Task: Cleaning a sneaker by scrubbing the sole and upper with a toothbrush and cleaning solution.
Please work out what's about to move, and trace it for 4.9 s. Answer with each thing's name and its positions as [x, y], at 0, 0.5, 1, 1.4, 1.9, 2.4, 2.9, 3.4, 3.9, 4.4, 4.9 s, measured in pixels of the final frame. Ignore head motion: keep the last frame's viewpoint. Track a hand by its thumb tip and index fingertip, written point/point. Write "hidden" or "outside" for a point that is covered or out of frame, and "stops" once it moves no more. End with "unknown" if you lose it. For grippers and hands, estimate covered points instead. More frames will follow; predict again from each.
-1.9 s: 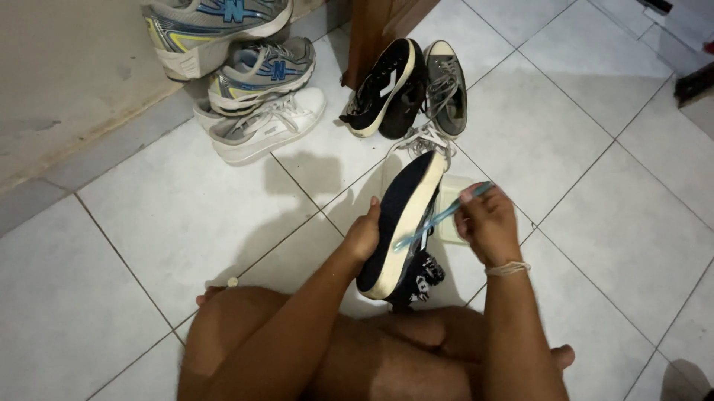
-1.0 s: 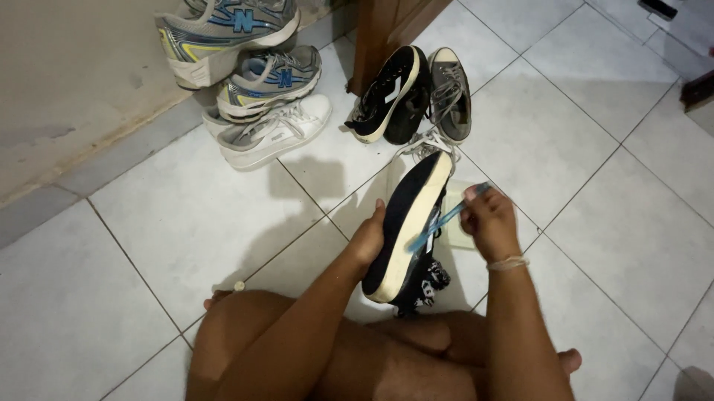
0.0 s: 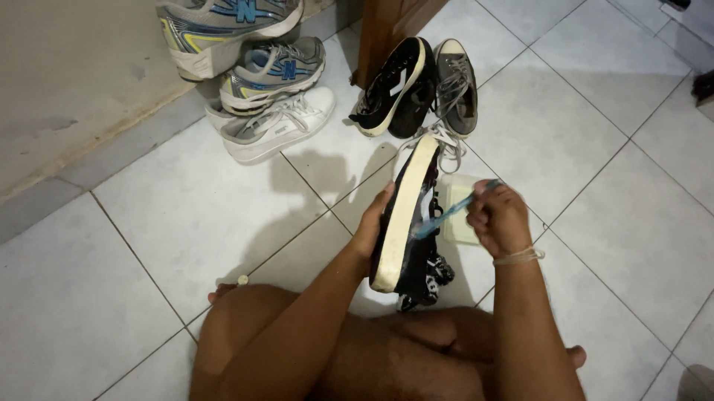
black sneaker with cream sole: [408, 217] [411, 217] [405, 213] [409, 213] [403, 212] [394, 214] [400, 211] [403, 215] stops
blue toothbrush: [455, 209] [449, 211] [454, 209] [442, 232] [443, 220] [447, 215] [451, 216] [457, 205] [453, 206] [447, 218] [447, 219]
left hand: [384, 185]/[408, 199] [403, 197]/[417, 212] [400, 190]/[414, 208] [401, 192]/[416, 210] [391, 187]/[410, 212] [385, 183]/[405, 204] [389, 190]/[410, 207] [394, 197]/[411, 211] [407, 197]/[414, 211] [394, 183]/[412, 203] [391, 182]/[411, 202]
right hand: [481, 188]/[482, 188] [472, 187]/[471, 190] [480, 185]/[479, 188] [457, 196]/[461, 201] [464, 194]/[464, 203] [472, 193]/[470, 204] [474, 191]/[477, 201] [486, 182]/[484, 187] [478, 179]/[478, 185] [465, 192]/[468, 198] [468, 191]/[470, 198]

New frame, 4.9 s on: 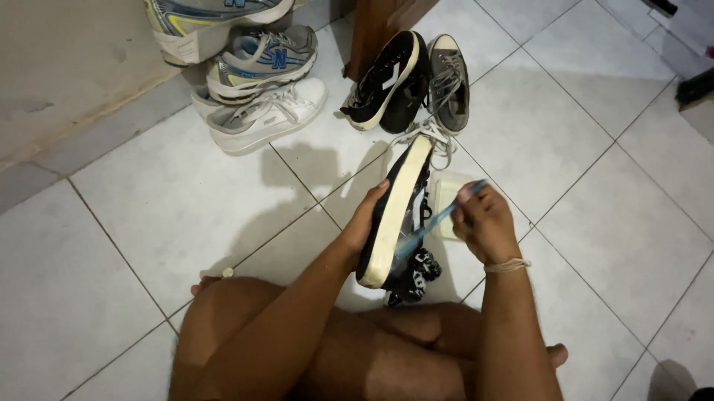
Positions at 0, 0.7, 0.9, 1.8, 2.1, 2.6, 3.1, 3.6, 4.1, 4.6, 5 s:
black sneaker with cream sole: [397, 214] [405, 215] [405, 218] [402, 216] [404, 216] [396, 208] [395, 206] [395, 207] [392, 200] [394, 202] [392, 207]
blue toothbrush: [442, 216] [477, 189] [459, 208] [463, 187] [449, 198] [453, 195] [437, 205] [433, 210] [439, 209] [434, 228] [450, 216]
left hand: [387, 178]/[406, 198] [385, 183]/[409, 208] [389, 186]/[410, 211] [387, 178]/[405, 201] [377, 185]/[390, 218] [366, 182]/[382, 211] [365, 180]/[386, 205] [368, 180]/[395, 204] [360, 181]/[390, 200] [365, 182]/[393, 202] [363, 191]/[391, 208]
right hand: [463, 188]/[465, 195] [508, 172]/[506, 179] [485, 180]/[489, 189] [485, 176]/[485, 179] [477, 177]/[479, 180] [479, 173]/[477, 180] [460, 177]/[462, 191] [453, 181]/[453, 192] [464, 182]/[462, 190] [451, 193]/[454, 200] [474, 182]/[476, 184]

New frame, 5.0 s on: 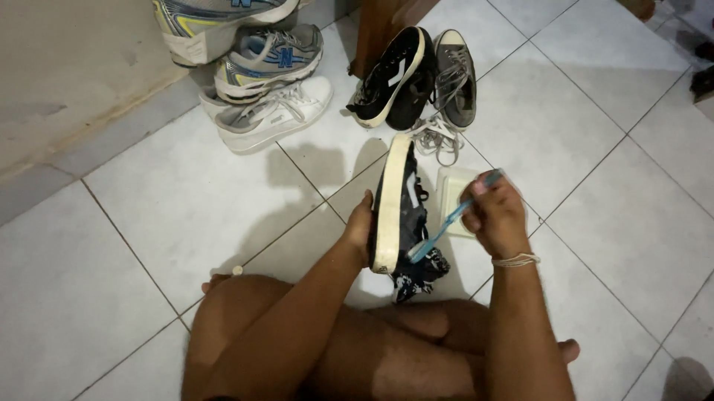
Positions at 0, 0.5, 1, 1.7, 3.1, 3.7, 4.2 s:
black sneaker with cream sole: [397, 206] [387, 205] [391, 205] [398, 209] [411, 207] [416, 211] [408, 206]
blue toothbrush: [455, 215] [449, 234] [469, 245] [462, 234] [473, 205] [483, 194] [476, 195]
left hand: [368, 190]/[396, 208] [363, 187]/[386, 197] [357, 190]/[385, 197] [371, 186]/[393, 199] [385, 180]/[413, 206] [391, 174]/[422, 199] [383, 177]/[413, 201]
right hand: [479, 181]/[481, 184] [465, 213]/[468, 213] [493, 236]/[495, 218] [491, 200]/[487, 202] [503, 177]/[505, 181] [511, 169]/[513, 186] [507, 174]/[508, 185]

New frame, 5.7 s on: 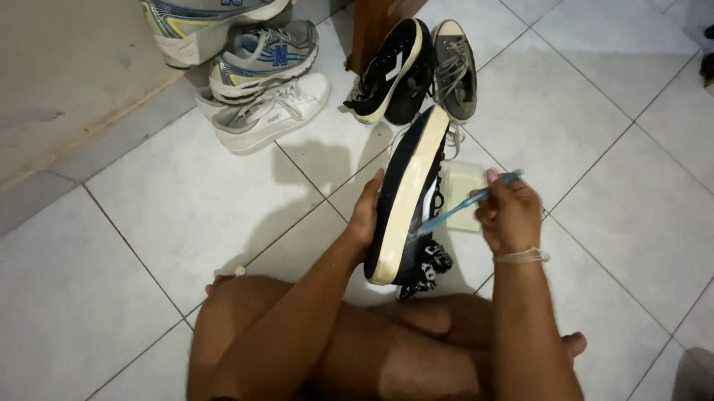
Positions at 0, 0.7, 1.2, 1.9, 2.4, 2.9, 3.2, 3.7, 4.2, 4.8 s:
blue toothbrush: [470, 202] [456, 210] [456, 208] [473, 196] [464, 204] [471, 201] [473, 193] [469, 199] [466, 204] [466, 207]
right hand: [496, 169]/[498, 179] [485, 182]/[489, 193] [486, 185]/[486, 198] [505, 171]/[506, 184] [497, 181]/[502, 191] [500, 175]/[506, 183] [508, 175]/[512, 185] [500, 174]/[502, 183] [490, 183]/[499, 188] [495, 177]/[500, 185]

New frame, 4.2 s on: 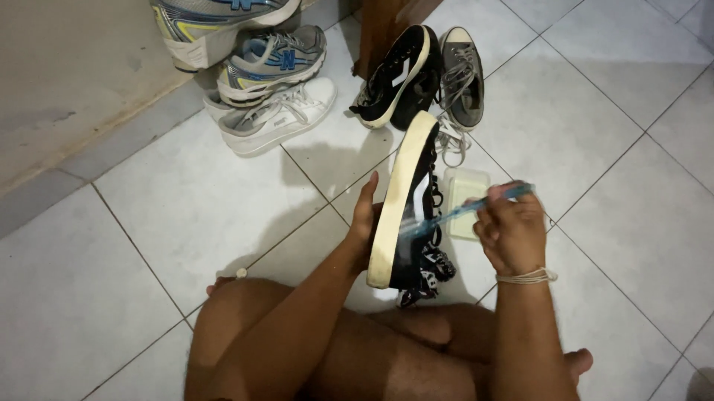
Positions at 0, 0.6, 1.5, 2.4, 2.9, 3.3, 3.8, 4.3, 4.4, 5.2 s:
blue toothbrush: [467, 208] [467, 212] [469, 203] [458, 233] [459, 225] [473, 203] [473, 204] [452, 211] [476, 196] [453, 216]
left hand: [372, 181]/[407, 205] [373, 180]/[402, 205] [375, 178]/[406, 205] [365, 178]/[406, 199] [362, 179]/[403, 199] [371, 180]/[407, 198] [362, 178]/[401, 196] [370, 183]/[401, 191] [385, 192]/[405, 200] [389, 201]/[402, 209]
right hand: [492, 188]/[501, 193] [497, 183]/[502, 190] [497, 185]/[502, 192] [476, 208]/[486, 216] [484, 203]/[493, 213] [500, 183]/[502, 194] [504, 182]/[506, 192] [483, 187]/[483, 198] [505, 181]/[505, 191] [477, 192]/[482, 203]

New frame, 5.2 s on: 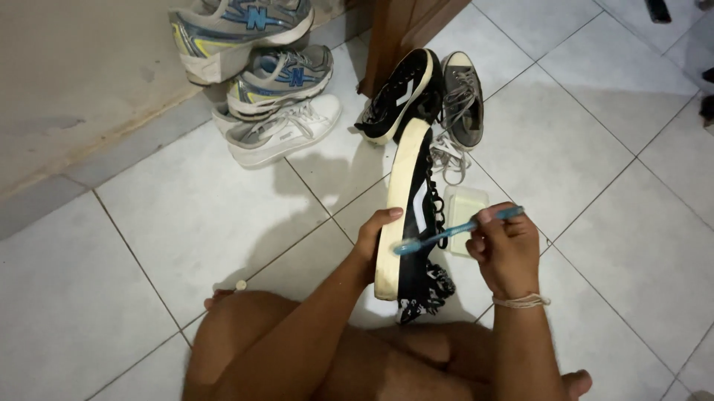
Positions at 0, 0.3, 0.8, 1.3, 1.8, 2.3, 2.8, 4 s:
blue toothbrush: [459, 229] [461, 230] [447, 250] [460, 240] [453, 252] [468, 241] [468, 250] [477, 228]
left hand: [395, 213]/[408, 221] [396, 212]/[412, 217] [392, 207]/[405, 219] [392, 210]/[406, 216] [386, 205]/[405, 211] [389, 211]/[403, 217] [390, 212]/[403, 213] [409, 231]/[404, 200]
right hand: [483, 207]/[487, 217] [487, 204]/[491, 215] [466, 219]/[470, 229] [480, 216]/[488, 221] [472, 215]/[479, 225] [492, 214]/[501, 223] [486, 221]/[498, 231] [509, 201]/[511, 209]

